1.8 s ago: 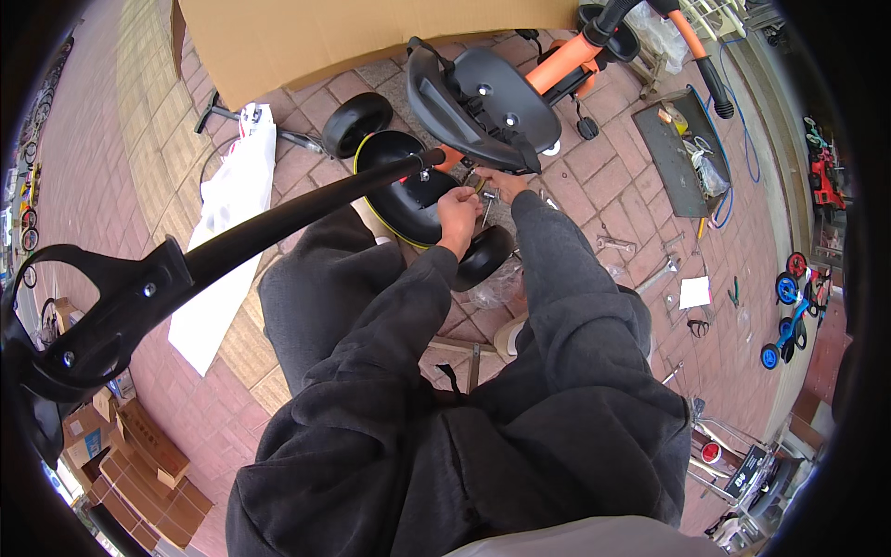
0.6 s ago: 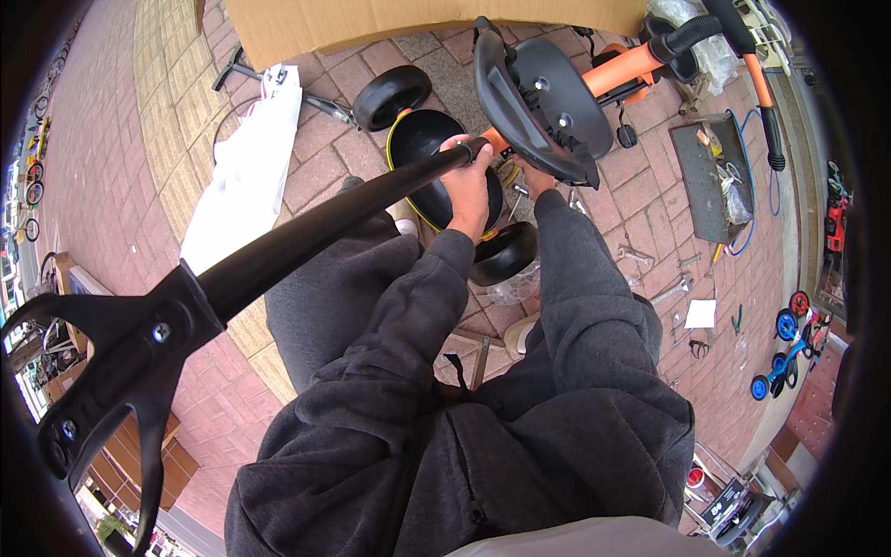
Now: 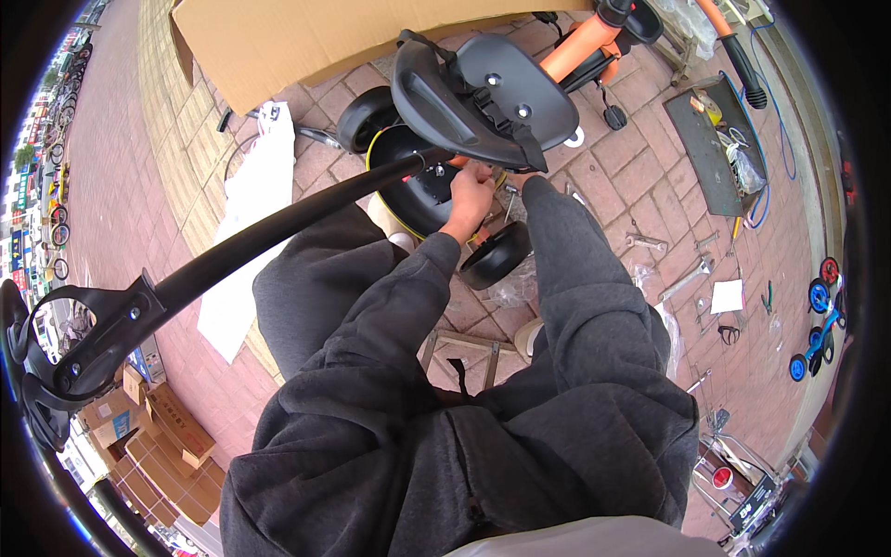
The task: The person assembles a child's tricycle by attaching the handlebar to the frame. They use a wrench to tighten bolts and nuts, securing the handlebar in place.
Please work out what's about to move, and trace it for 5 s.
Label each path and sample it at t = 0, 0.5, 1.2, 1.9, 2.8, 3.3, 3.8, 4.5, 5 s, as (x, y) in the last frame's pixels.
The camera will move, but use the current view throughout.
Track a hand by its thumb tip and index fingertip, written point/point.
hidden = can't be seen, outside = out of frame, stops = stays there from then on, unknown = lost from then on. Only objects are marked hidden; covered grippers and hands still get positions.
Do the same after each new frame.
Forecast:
orange and black tricycle with push handle: (494, 109) (472, 107) (480, 112) (510, 103) stops
small silver open-end wrench: hidden hidden (531, 153) (472, 193) (481, 157) (523, 178) (595, 233) (599, 489) (793, 221)
left hand: (490, 179)/(485, 175) (463, 160)/(458, 148) (460, 154)/(456, 143) (467, 158)/(465, 155) (471, 156)/(468, 153) (483, 196)/(472, 183) (537, 246)/(537, 232) (569, 229)/(572, 231) (309, 341)/(315, 318)
right hand: (497, 159)/(501, 151) (506, 138)/(508, 136) (531, 139)/(529, 144) (473, 160)/(465, 164) (479, 159)/(470, 157) (522, 164)/(515, 156) (600, 209)/(589, 198) (607, 453)/(586, 386) (770, 190)/(765, 123)

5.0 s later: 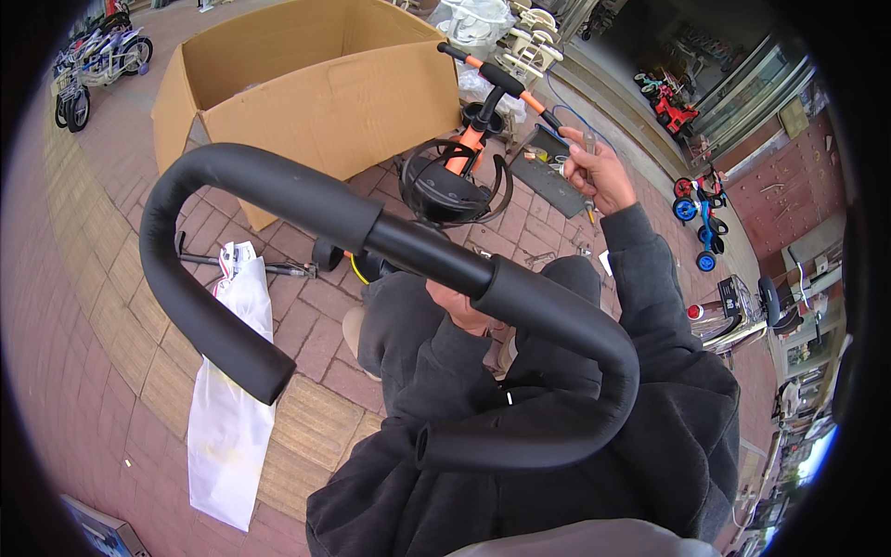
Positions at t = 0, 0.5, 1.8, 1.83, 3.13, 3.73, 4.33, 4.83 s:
orange and black tricycle with push handle: (448, 188) (436, 193) (430, 178) (428, 178) (445, 191) stops
small silver open-end wrench: (588, 153) hidden (685, 300) (683, 300) (476, 267) (421, 274) (429, 272) (456, 255)
left hand: (480, 260)/(473, 254) (397, 278)/(367, 267) (457, 215)/(415, 197) (456, 216)/(416, 197) (452, 267)/(446, 266) (427, 251)/(424, 244) (418, 259)/(415, 256) (470, 268)/(461, 264)
right hand: (575, 151)/(567, 136) (544, 148)/(553, 126) (670, 327)/(636, 270) (668, 330)/(634, 273) (469, 238)/(464, 244) (410, 252)/(410, 255) (417, 245)/(419, 248) (450, 241)/(454, 246)

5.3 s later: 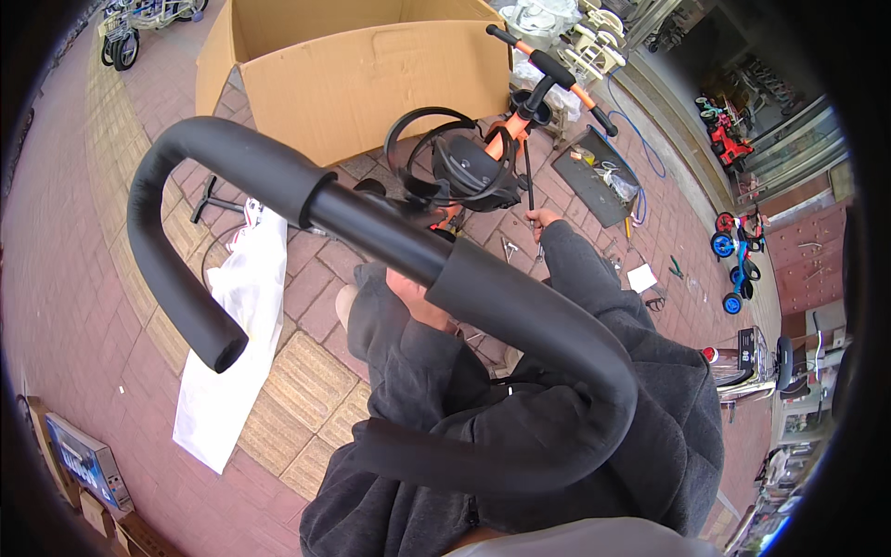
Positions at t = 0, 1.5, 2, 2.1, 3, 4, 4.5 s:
small silver open-end wrench: (537, 240) hidden (500, 235) (506, 246) (446, 238) (494, 258) (516, 256)
thin black steering rod: (529, 178) hidden (513, 176) (513, 188) (481, 172) (499, 198) (521, 195)
left hand: (429, 248)/(412, 235) (441, 218)/(416, 195) (460, 282)/(464, 284) (492, 268)/(494, 271) (435, 242)/(432, 236) (479, 246)/(476, 244) (498, 242)/(501, 237)
right hand: (526, 211)/(527, 217) (514, 203)/(515, 205) (478, 209)/(481, 215) (489, 216)/(492, 220) (440, 214)/(438, 218) (484, 238)/(478, 236) (511, 254)/(512, 262)

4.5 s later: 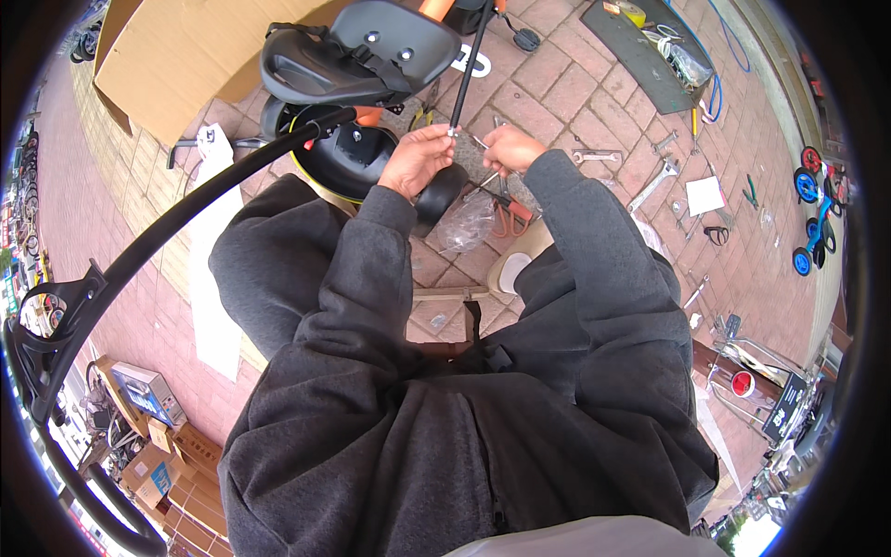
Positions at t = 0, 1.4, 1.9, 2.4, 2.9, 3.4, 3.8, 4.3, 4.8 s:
small silver open-end wrench: (490, 153) hidden (489, 100) (447, 100) (426, 124) hidden hidden hidden (432, 108)
thin black steering rod: (469, 67) (493, 45) (462, 69) (466, 31) (454, 30) (446, 32) (444, 32) (444, 34) (436, 65)
left hand: (447, 139)/(456, 130) (485, 142)/(489, 138) (453, 143)/(453, 136) (414, 138)/(413, 133) (379, 152)/(377, 146) (386, 139)/(385, 134) (383, 138)/(381, 131) (375, 125)/(377, 111) (405, 139)/(392, 135)
right hand: (481, 150)/(485, 161) (476, 149)/(482, 143) (459, 96)/(473, 99) (426, 94)/(431, 97) (412, 81)/(407, 90) (406, 82)/(404, 95) (403, 84)/(405, 95) (405, 85)/(405, 97) (415, 89)/(417, 101)

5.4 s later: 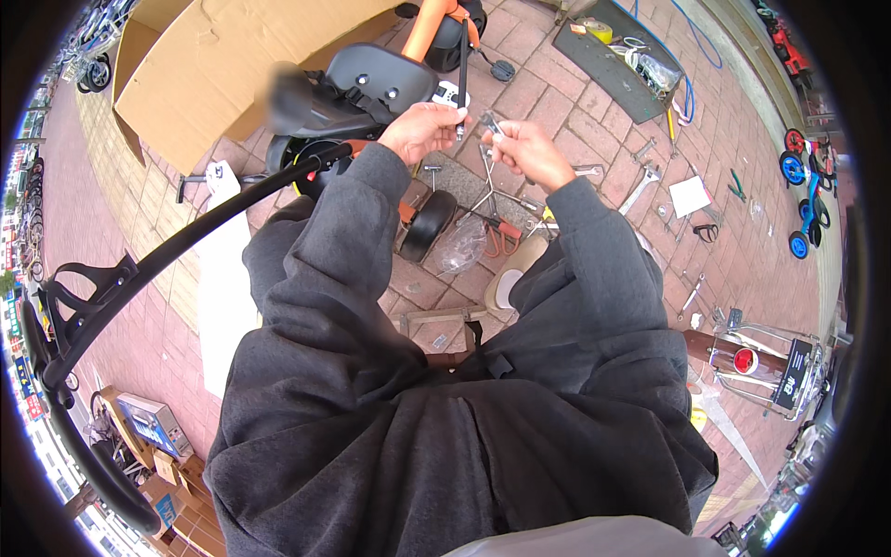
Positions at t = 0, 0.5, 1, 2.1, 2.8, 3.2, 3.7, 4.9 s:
small silver open-end wrench: (507, 145) (487, 150) (489, 148) (497, 167) (510, 148) (515, 158) (521, 171) (523, 105)
thin black steering rod: (464, 77) (467, 71) (469, 68) (477, 65) (474, 65) (469, 53) (477, 69) (467, 72)
left hand: (463, 112)/(467, 120) (472, 105)/(479, 113) (477, 103)/(484, 110) (495, 105)/(499, 113) (491, 102)/(493, 110) (477, 101)/(485, 99) (494, 107)/(494, 117) (478, 113)/(476, 124)
right hand: (494, 138)/(487, 145) (478, 144)/(469, 152) (483, 143)/(473, 149) (500, 156)/(486, 165) (495, 141)/(493, 145) (469, 125)/(474, 122) (515, 151)/(508, 164) (488, 92)/(497, 103)

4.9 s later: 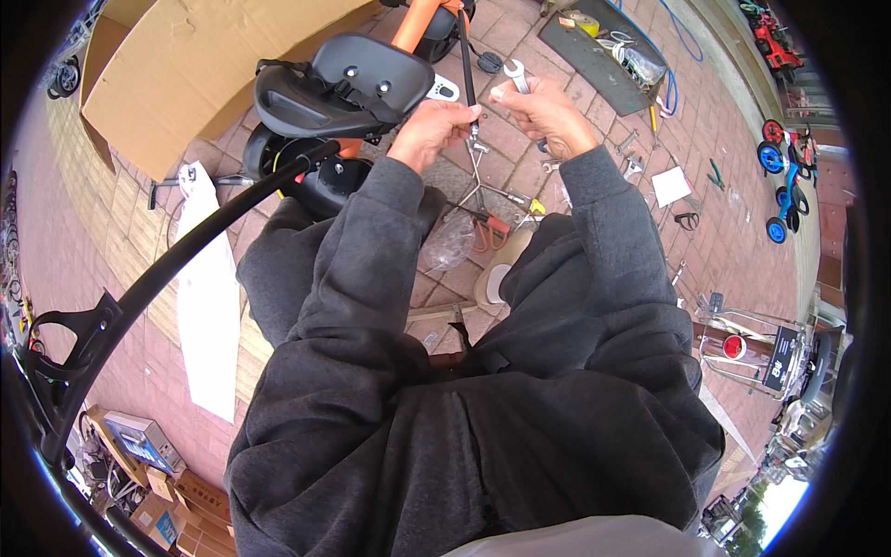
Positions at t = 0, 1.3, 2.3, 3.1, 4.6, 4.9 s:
small silver open-end wrench: (529, 104) (458, 101) (460, 102) (464, 136) (467, 134) (458, 145)
thin black steering rod: (466, 67) (454, 51) (455, 51) (454, 63) (453, 68) (451, 73)
left hand: (477, 109)/(474, 121) (438, 124)/(432, 114) (444, 123)/(433, 114) (447, 125)/(433, 139) (448, 142)/(436, 149) (441, 150)/(430, 155)
right hand: (494, 89)/(501, 101) (439, 81)/(448, 92) (442, 82)/(447, 91) (455, 136)/(457, 149) (461, 138)/(465, 140) (453, 149)/(460, 149)

